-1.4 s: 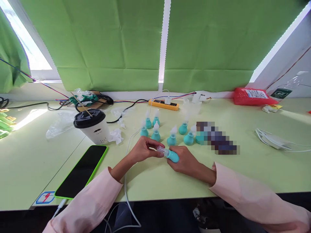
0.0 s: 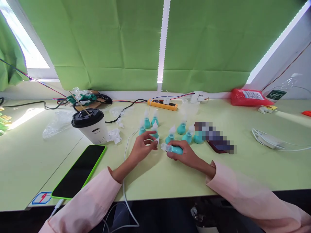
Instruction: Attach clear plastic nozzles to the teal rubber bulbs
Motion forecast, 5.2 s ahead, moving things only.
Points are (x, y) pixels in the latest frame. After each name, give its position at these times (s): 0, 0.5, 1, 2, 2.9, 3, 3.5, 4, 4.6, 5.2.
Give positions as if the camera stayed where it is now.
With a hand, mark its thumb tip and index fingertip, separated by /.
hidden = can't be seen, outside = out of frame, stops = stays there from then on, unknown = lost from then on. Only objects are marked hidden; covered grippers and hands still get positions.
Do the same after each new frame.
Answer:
teal rubber bulb: (176, 150) (175, 150) (174, 152) (176, 156) (177, 162) (177, 160) (172, 150) (165, 153) (151, 146) (157, 153)
clear plastic nozzle base: (166, 148) (166, 146) (167, 148) (166, 147) (167, 152) (167, 151) (165, 147) (164, 145) (155, 142) (162, 150)
translucent white nozzle tip: (157, 140) (161, 142) (161, 143) (163, 143) (161, 148) (161, 147) (160, 146) (163, 140) (159, 140) (168, 150)
left hand: (159, 142)/(159, 135) (158, 141)/(159, 139) (160, 143)/(162, 142) (159, 140)/(166, 141) (162, 147)/(165, 150) (162, 146)/(165, 150) (156, 139)/(159, 143) (158, 140)/(161, 136) (160, 144)/(160, 139) (168, 155)/(168, 148)
right hand: (167, 153)/(168, 153) (165, 150)/(167, 152) (165, 153)/(168, 154) (166, 146)/(165, 153) (165, 154)/(165, 158) (165, 153)/(165, 157) (164, 153)/(164, 147) (164, 149)/(163, 140) (164, 154)/(164, 150) (170, 144)/(172, 157)

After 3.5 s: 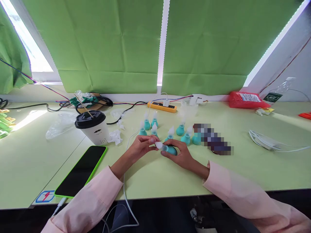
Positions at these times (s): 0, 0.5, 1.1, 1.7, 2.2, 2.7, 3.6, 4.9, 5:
teal rubber bulb: (171, 150) (164, 153) (150, 146) (156, 153) (156, 154) (155, 152) (157, 155) (159, 160) (159, 160)
clear plastic nozzle base: (164, 148) (163, 145) (154, 143) (161, 151) (160, 153) (161, 149) (162, 154) (167, 155) (167, 155)
translucent white nozzle tip: (159, 145) (162, 140) (158, 141) (166, 149) (164, 151) (166, 148) hidden hidden hidden
left hand: (156, 140)/(158, 143) (157, 141)/(160, 137) (159, 144)/(160, 139) (167, 155)/(167, 148) (166, 155)/(164, 151) (164, 152)/(163, 148) (160, 160)/(166, 150) (161, 158)/(160, 161) (161, 158)/(160, 161)
right hand: (163, 153)/(163, 148) (163, 150)/(162, 141) (163, 154)/(163, 151) (169, 145)/(171, 157) (166, 145)/(168, 157) (167, 141)/(169, 155) (162, 158)/(163, 155) (163, 156)/(171, 163) (163, 155)/(171, 163)

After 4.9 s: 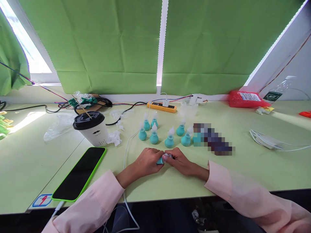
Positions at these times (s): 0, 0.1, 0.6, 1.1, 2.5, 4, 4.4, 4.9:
teal rubber bulb: (159, 161) (159, 161) (160, 162) (154, 152) hidden hidden hidden hidden
left hand: (162, 159)/(160, 162) (161, 159)/(160, 162) (161, 160)/(161, 164) (162, 149)/(158, 153) (166, 157)/(171, 155) (163, 155)/(165, 156) (166, 155)/(168, 157) (164, 155)/(165, 157)
right hand: (163, 157)/(172, 164) (163, 156)/(172, 164) (164, 156)/(173, 165) (169, 143)/(177, 154) (163, 159)/(171, 161) (163, 153)/(171, 162) (165, 151)/(171, 161) (165, 151)/(173, 161)

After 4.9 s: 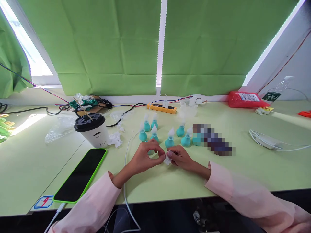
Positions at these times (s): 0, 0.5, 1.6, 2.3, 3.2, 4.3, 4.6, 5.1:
clear plastic nozzle base: (168, 160) (172, 149) (163, 149) (162, 149) hidden hidden hidden hidden
teal rubber bulb: (170, 142) (170, 142) (170, 142) (168, 143) (173, 163) (175, 156) (174, 156) (171, 163)
clear plastic nozzle base: (171, 137) (171, 137) (171, 137) (170, 137) (167, 159) (168, 153) (168, 155) (166, 161)
translucent white nozzle tip: (172, 132) (172, 132) (172, 132) (171, 132) (162, 157) (163, 150) (163, 156) (162, 162)
left hand: (165, 156)/(165, 158) (152, 157)/(154, 159) (155, 148)/(157, 147) (156, 146)/(158, 145) (163, 151)/(156, 166) (157, 148)/(158, 146) (167, 160)/(160, 152) (169, 162)/(161, 166)
right hand: (166, 152)/(173, 161) (168, 150)/(177, 153) (165, 154)/(161, 145) (167, 141)/(167, 139) (169, 164)/(167, 160) (168, 156)/(166, 152) (168, 154)/(170, 154) (168, 160)/(169, 162)

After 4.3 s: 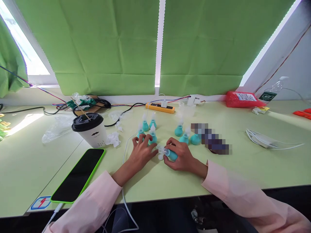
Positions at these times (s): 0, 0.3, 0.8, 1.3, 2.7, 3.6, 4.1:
teal rubber bulb: (172, 155) (171, 155) (169, 162) (169, 163) (168, 143) stops
clear plastic nozzle base: (166, 152) (165, 155) (163, 160) (163, 161) (168, 148) (167, 152) (168, 152)
translucent white nozzle tip: (160, 150) (160, 155) (159, 161) (159, 158) (162, 148) (161, 152) (160, 151)
left hand: (155, 148)/(156, 146) (164, 159)/(157, 151) (166, 162)/(159, 166) (162, 157)/(156, 166) (163, 153)/(166, 145) (161, 154)/(163, 155) (161, 151)/(161, 154)
right hand: (166, 155)/(164, 152) (166, 154)/(167, 154) (166, 160)/(166, 162) (164, 162)/(166, 164) (167, 155)/(164, 143) (167, 157)/(162, 150) (168, 157)/(164, 149)

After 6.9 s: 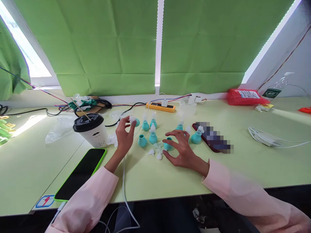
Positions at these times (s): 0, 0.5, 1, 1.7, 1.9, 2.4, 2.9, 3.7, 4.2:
teal rubber bulb: (136, 122) (168, 153) (169, 163) (171, 155) (170, 155) (168, 163) (169, 161) (165, 130) (167, 134)
clear plastic nozzle with white tip: (132, 119) (159, 146) (155, 156) (159, 148) (158, 148) (158, 156) (147, 145) (152, 143) (154, 144)
left hand: (135, 123)/(133, 119) (163, 151)/(161, 146) (154, 139)/(152, 156) (150, 147)/(151, 145) (151, 142)/(153, 141) (162, 151)/(153, 162) (149, 134)/(146, 148) (158, 148)/(156, 137) (160, 149)/(156, 140)
right hand: (166, 151)/(163, 144) (164, 158)/(162, 148) (165, 166)/(159, 154) (166, 157)/(165, 149) (166, 158)/(166, 151) (162, 167)/(162, 161) (165, 167)/(162, 155) (164, 130)/(164, 125) (167, 133)/(168, 132)

